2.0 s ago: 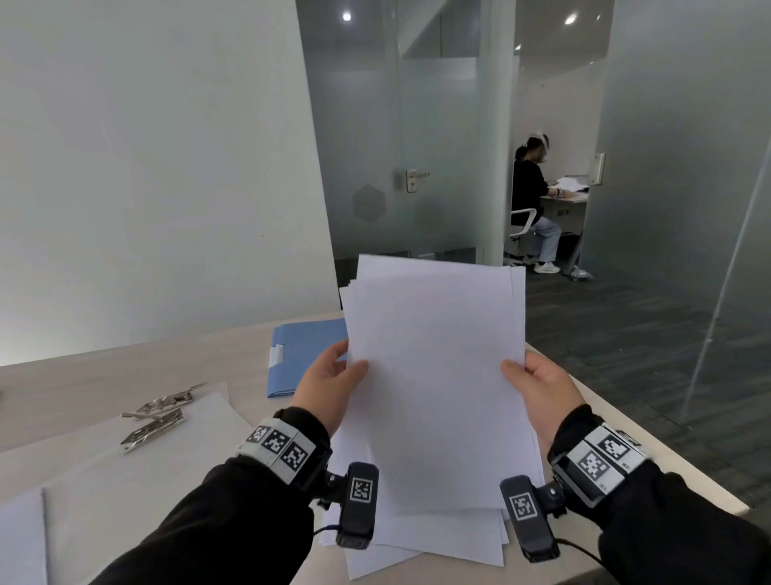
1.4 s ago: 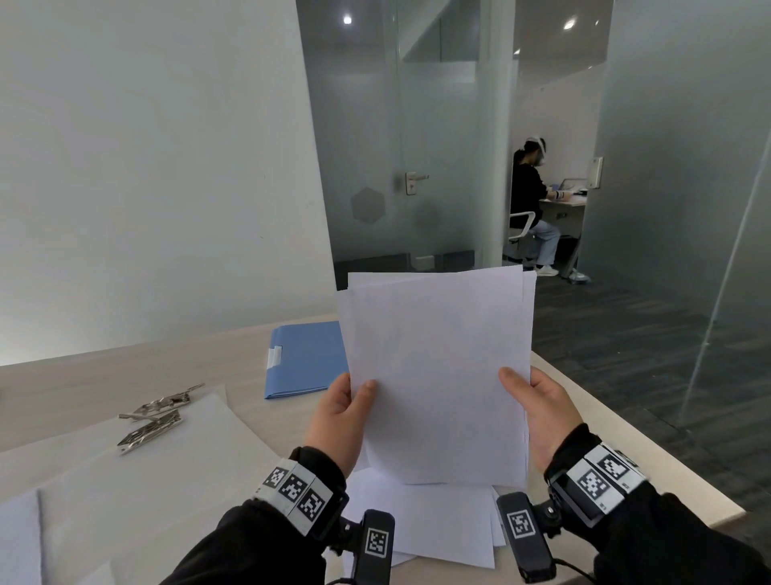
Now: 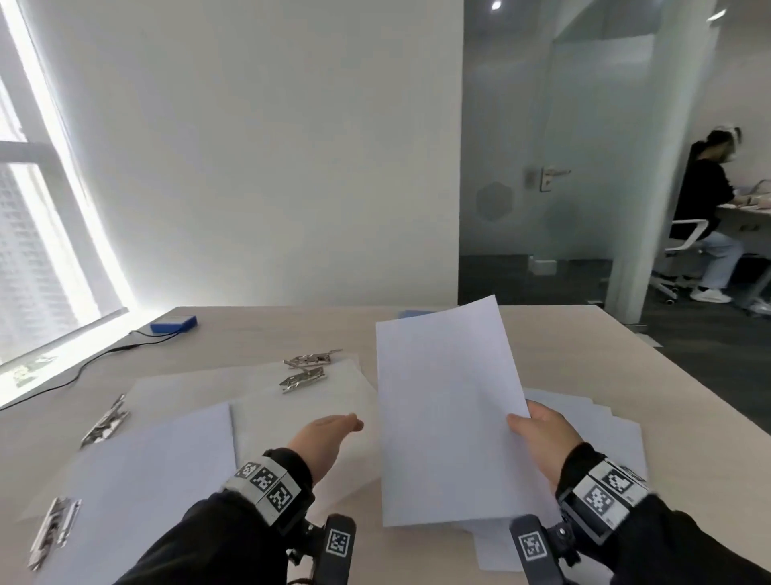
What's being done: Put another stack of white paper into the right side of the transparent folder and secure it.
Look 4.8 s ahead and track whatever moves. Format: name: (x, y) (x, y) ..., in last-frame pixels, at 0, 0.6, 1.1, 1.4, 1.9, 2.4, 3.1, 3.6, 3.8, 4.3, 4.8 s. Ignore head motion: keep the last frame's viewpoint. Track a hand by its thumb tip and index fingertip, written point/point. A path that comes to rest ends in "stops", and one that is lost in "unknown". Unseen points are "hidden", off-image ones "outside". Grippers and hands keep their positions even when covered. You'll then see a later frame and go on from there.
stack of white paper: (453, 416) (360, 415) (385, 404) (417, 392) (401, 425) (338, 473) (327, 474) (325, 470) (323, 469) stops
left hand: (351, 417)/(364, 422) (256, 475)/(268, 480) (285, 394)/(285, 388) (320, 366)/(321, 364) (325, 396)/(336, 411) (262, 469)/(262, 469) (255, 466)/(254, 473) (255, 462)/(254, 469) (254, 461)/(253, 469) (251, 444)/(256, 455) (237, 437)/(240, 437)
right hand: (510, 419)/(493, 410) (407, 418)/(393, 411) (430, 411)/(421, 413) (460, 401)/(447, 397) (450, 422)/(437, 413) (408, 452)/(391, 449) (392, 446)/(383, 441) (388, 438)/(379, 433) (387, 437)/(378, 431) (380, 430)/(378, 427) (387, 404)/(387, 405)

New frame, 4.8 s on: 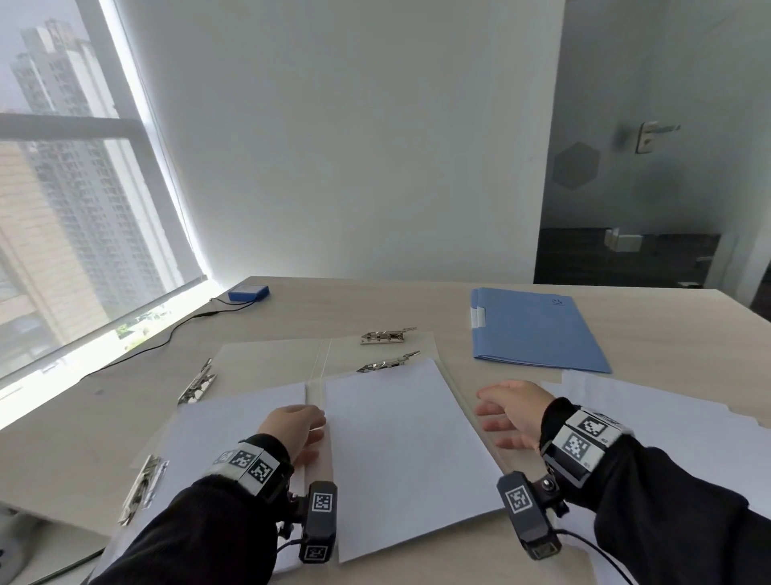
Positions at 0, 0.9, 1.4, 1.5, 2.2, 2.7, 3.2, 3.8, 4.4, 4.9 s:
stack of white paper: (405, 449) (405, 449) (405, 449) (405, 449) (405, 449) (405, 449) (402, 433) (532, 334) (613, 374) (599, 411)
transparent folder with metal clips: (316, 461) (316, 461) (316, 461) (316, 461) (316, 461) (316, 461) (317, 458) (434, 353) (519, 357) (599, 366)
left hand: (322, 413)/(325, 414) (316, 417)/(320, 410) (313, 416)/(317, 410) (313, 417)/(318, 410) (310, 420)/(316, 412) (316, 421)/(319, 417) (321, 414)/(331, 411) (422, 412)/(441, 450) (483, 386)/(482, 371) (542, 408)/(505, 346)
right hand: (481, 394)/(478, 393) (392, 343)/(393, 332) (382, 380)/(356, 355) (385, 389)/(356, 362) (427, 368)/(422, 362) (479, 407)/(472, 409) (483, 449)/(465, 444) (631, 393)/(606, 374) (720, 435)/(696, 418) (685, 423)/(670, 404)

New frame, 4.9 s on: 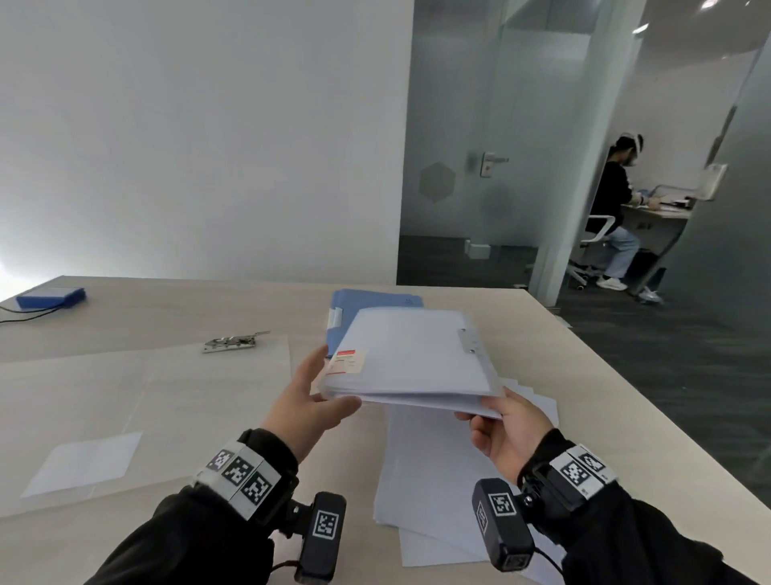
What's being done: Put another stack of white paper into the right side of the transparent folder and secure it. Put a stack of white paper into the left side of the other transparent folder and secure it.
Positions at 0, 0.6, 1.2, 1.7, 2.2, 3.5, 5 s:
stack of white paper: (446, 470) (446, 470) (446, 470) (446, 470) (527, 483) (628, 412) (219, 376)
transparent folder with metal clips: (412, 356) (386, 324) stops
left hand: (359, 399)/(334, 344) (331, 395)/(340, 391) (345, 405)/(357, 400) (419, 443)/(405, 426) (427, 459)/(428, 430) (452, 384)/(471, 380) (234, 567)/(240, 502)
right hand: (474, 397)/(464, 384) (431, 340)/(424, 341) (491, 358)/(486, 359) (575, 434)/(565, 429) (571, 444)/(560, 447) (615, 408)/(576, 384) (312, 394)/(301, 385)

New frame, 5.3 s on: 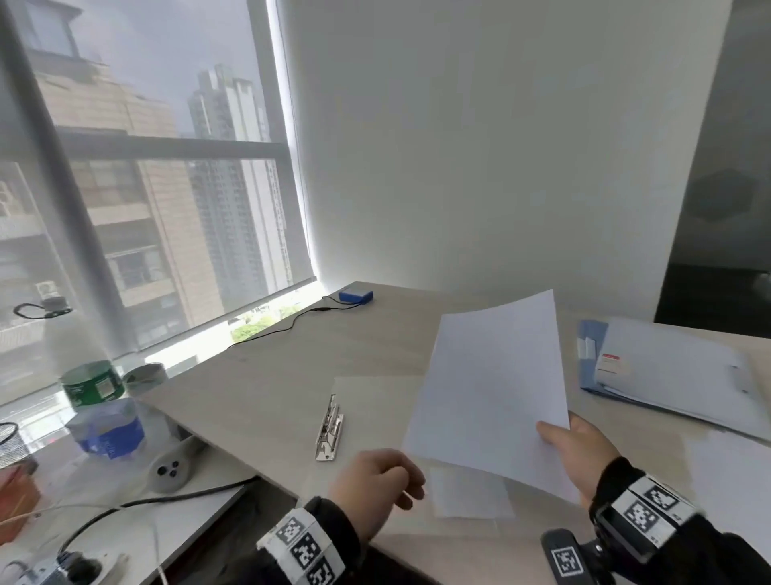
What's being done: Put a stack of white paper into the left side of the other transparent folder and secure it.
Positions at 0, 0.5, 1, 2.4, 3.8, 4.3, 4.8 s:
stack of white paper: (496, 393) (401, 431) (389, 432) (387, 446) stops
left hand: (401, 482)/(426, 486) (325, 463)/(329, 431) (316, 457)/(319, 440) (310, 458)/(314, 424) (309, 425)/(311, 431) (317, 448)/(314, 445) (316, 449)/(313, 444)
right hand: (537, 427)/(529, 415) (442, 447)/(433, 443) (434, 447)/(427, 441) (444, 458)/(440, 433) (448, 462)/(444, 427) stops

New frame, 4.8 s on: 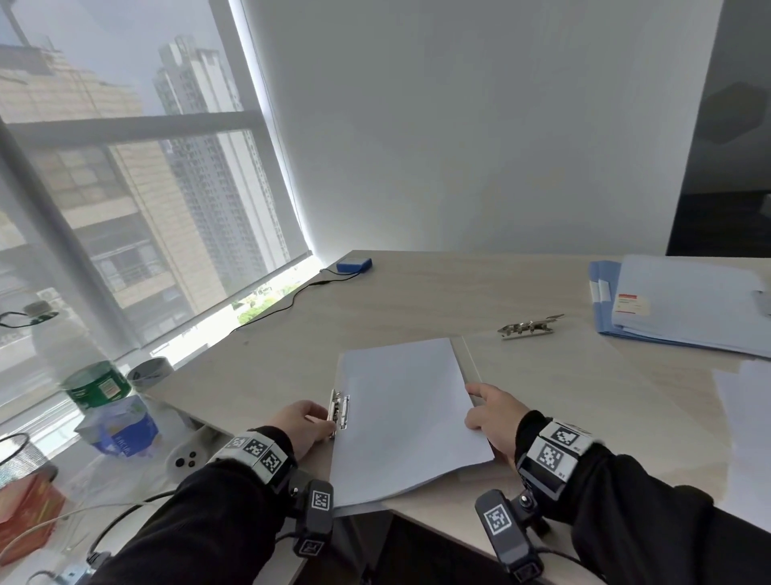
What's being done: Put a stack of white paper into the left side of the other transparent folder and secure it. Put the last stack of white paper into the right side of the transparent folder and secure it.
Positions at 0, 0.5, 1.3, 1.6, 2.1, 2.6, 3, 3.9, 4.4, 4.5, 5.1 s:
stack of white paper: (404, 417) (373, 403) stops
stack of white paper: (747, 434) (747, 434) (747, 434) outside outside outside outside outside (667, 431) (626, 438) (569, 455)
left hand: (333, 425)/(330, 419) (428, 403)/(442, 398) (767, 421)/(750, 407) outside outside outside outside (643, 417)/(630, 414) (560, 387)/(570, 398) (534, 395)/(537, 397) (489, 418)/(484, 416)
right hand: (471, 423)/(464, 389) (537, 409)/(521, 398) outside outside outside outside outside outside (742, 447)/(723, 431) (707, 449)/(686, 437) (665, 436)/(658, 437)

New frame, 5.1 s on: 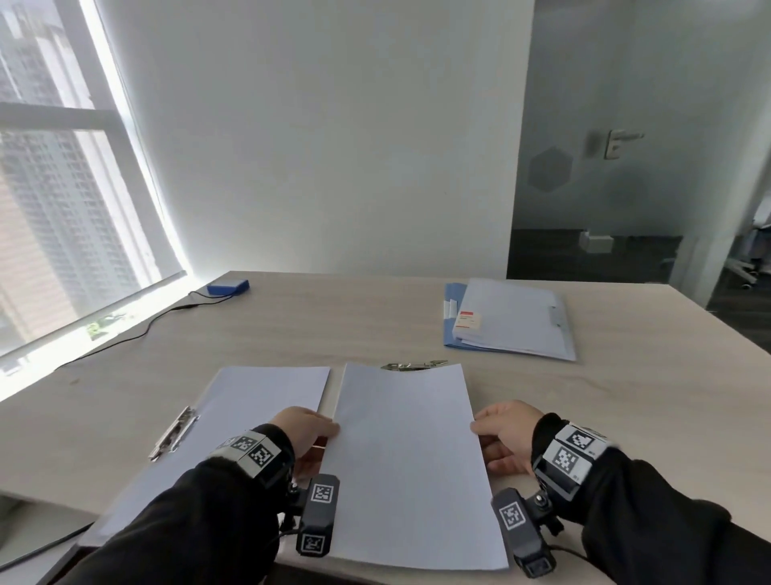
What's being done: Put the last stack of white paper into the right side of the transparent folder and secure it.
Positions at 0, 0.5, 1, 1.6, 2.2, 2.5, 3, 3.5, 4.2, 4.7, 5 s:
stack of white paper: (229, 428) (229, 428) (229, 428) (229, 428) (229, 428) (229, 428) (229, 428) (229, 428) (348, 307) (371, 284) (529, 364)
stack of white paper: (405, 458) (403, 459) (403, 459) (403, 459) (403, 459) (403, 459) (403, 459) (404, 442) (497, 321) (504, 363) (538, 436)
transparent folder with metal clips: (316, 446) (316, 446) (316, 446) (316, 446) (316, 446) (316, 446) (316, 446) (316, 447) (413, 313) (421, 348) (535, 370)
left hand: (338, 435)/(334, 433) (340, 405)/(344, 411) (333, 406)/(337, 404) (328, 409)/(336, 402) (325, 408)/(334, 399) (326, 410)/(333, 400) (326, 413)/(336, 405) (331, 409)/(338, 408) (370, 395)/(384, 437) (416, 409)/(407, 375) (456, 401)/(440, 370)
right hand: (474, 429)/(469, 431) (482, 400)/(481, 399) (472, 370)/(468, 372) (407, 351)/(410, 333) (395, 379)/(386, 372) (402, 378)/(390, 364) (485, 392)/(471, 388) (472, 440)/(460, 451) (560, 383)/(545, 361) (587, 413)/(575, 402) (622, 423)/(605, 415)

